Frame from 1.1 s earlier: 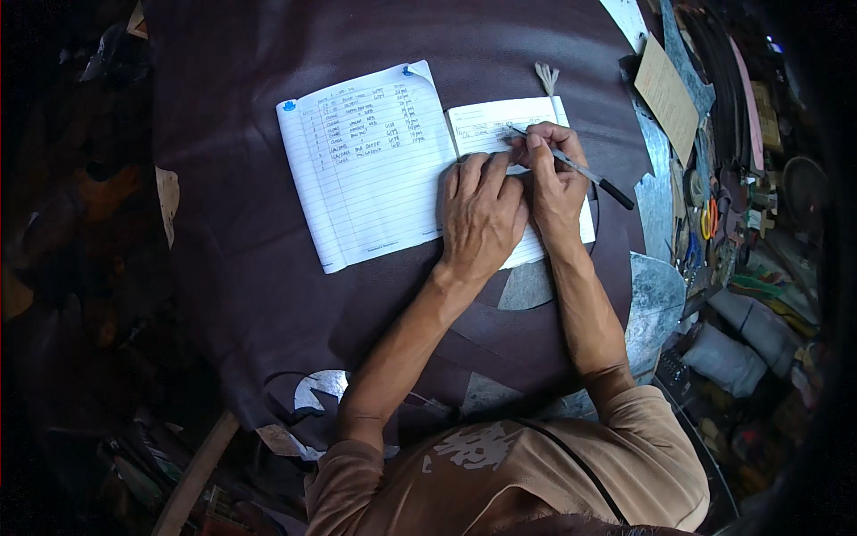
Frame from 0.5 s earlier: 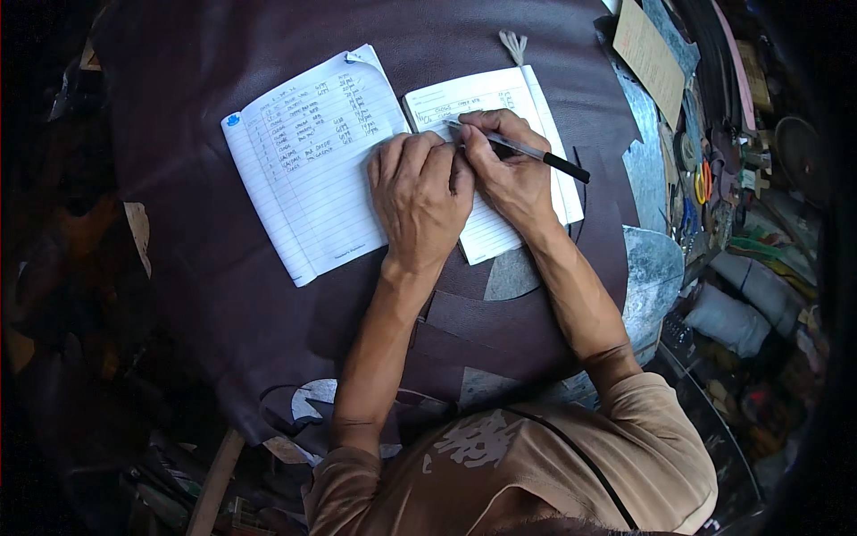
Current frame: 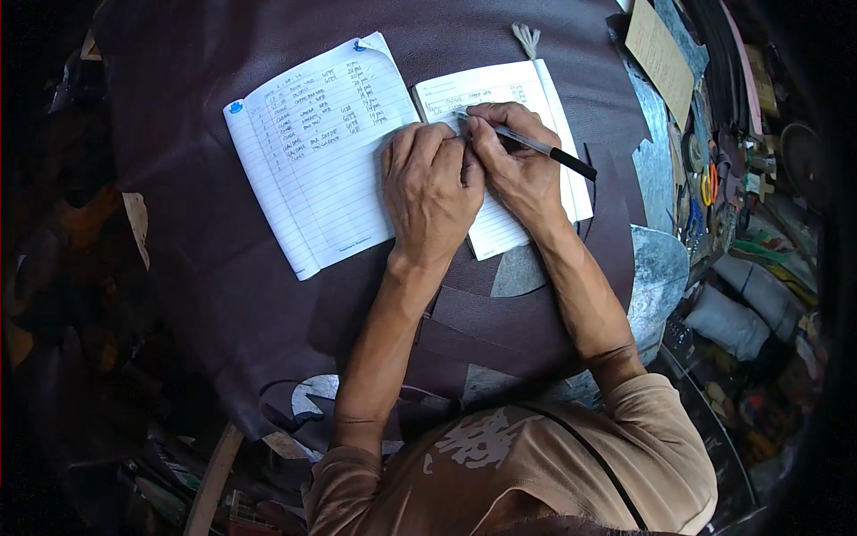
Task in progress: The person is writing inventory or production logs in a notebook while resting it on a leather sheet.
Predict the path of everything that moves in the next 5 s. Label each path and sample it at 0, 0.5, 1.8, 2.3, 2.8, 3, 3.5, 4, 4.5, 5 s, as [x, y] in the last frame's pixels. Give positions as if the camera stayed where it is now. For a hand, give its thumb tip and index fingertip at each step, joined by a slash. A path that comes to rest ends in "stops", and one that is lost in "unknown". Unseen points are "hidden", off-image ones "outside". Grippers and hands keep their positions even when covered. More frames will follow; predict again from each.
ballpoint pen with black cap: [528, 142] [531, 143] [536, 145] [548, 147] [546, 148] [533, 149] stops
right hand: [471, 127]/[473, 118] [476, 128]/[476, 118] [482, 127]/[483, 120] [491, 127]/[489, 119] [491, 124]/[490, 115] [475, 133]/[476, 125] [475, 133]/[477, 126] [477, 132]/[480, 128] [485, 127]/[486, 125] [482, 127]/[486, 124]

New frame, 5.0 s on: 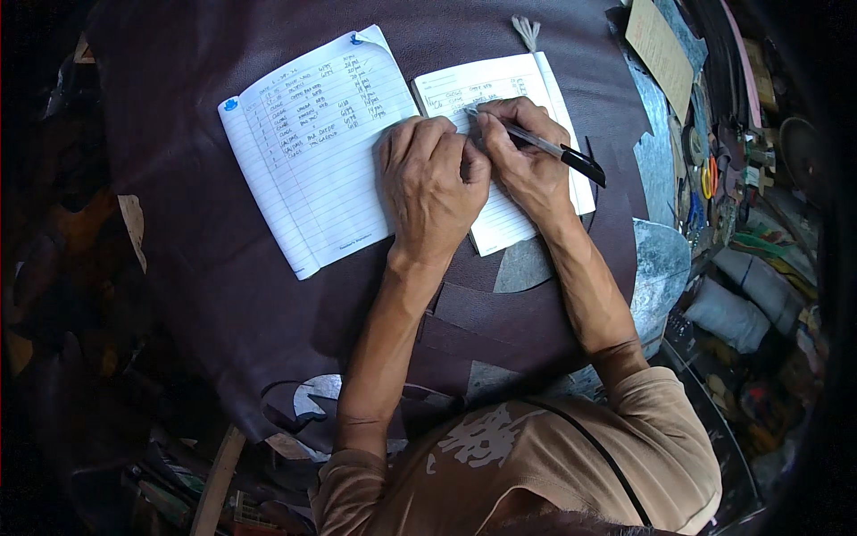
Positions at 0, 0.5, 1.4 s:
ballpoint pen with black cap: [538, 142] [540, 143] [563, 137]
right hand: [482, 120]/[486, 118] [483, 122]/[487, 120] [503, 111]/[499, 105]

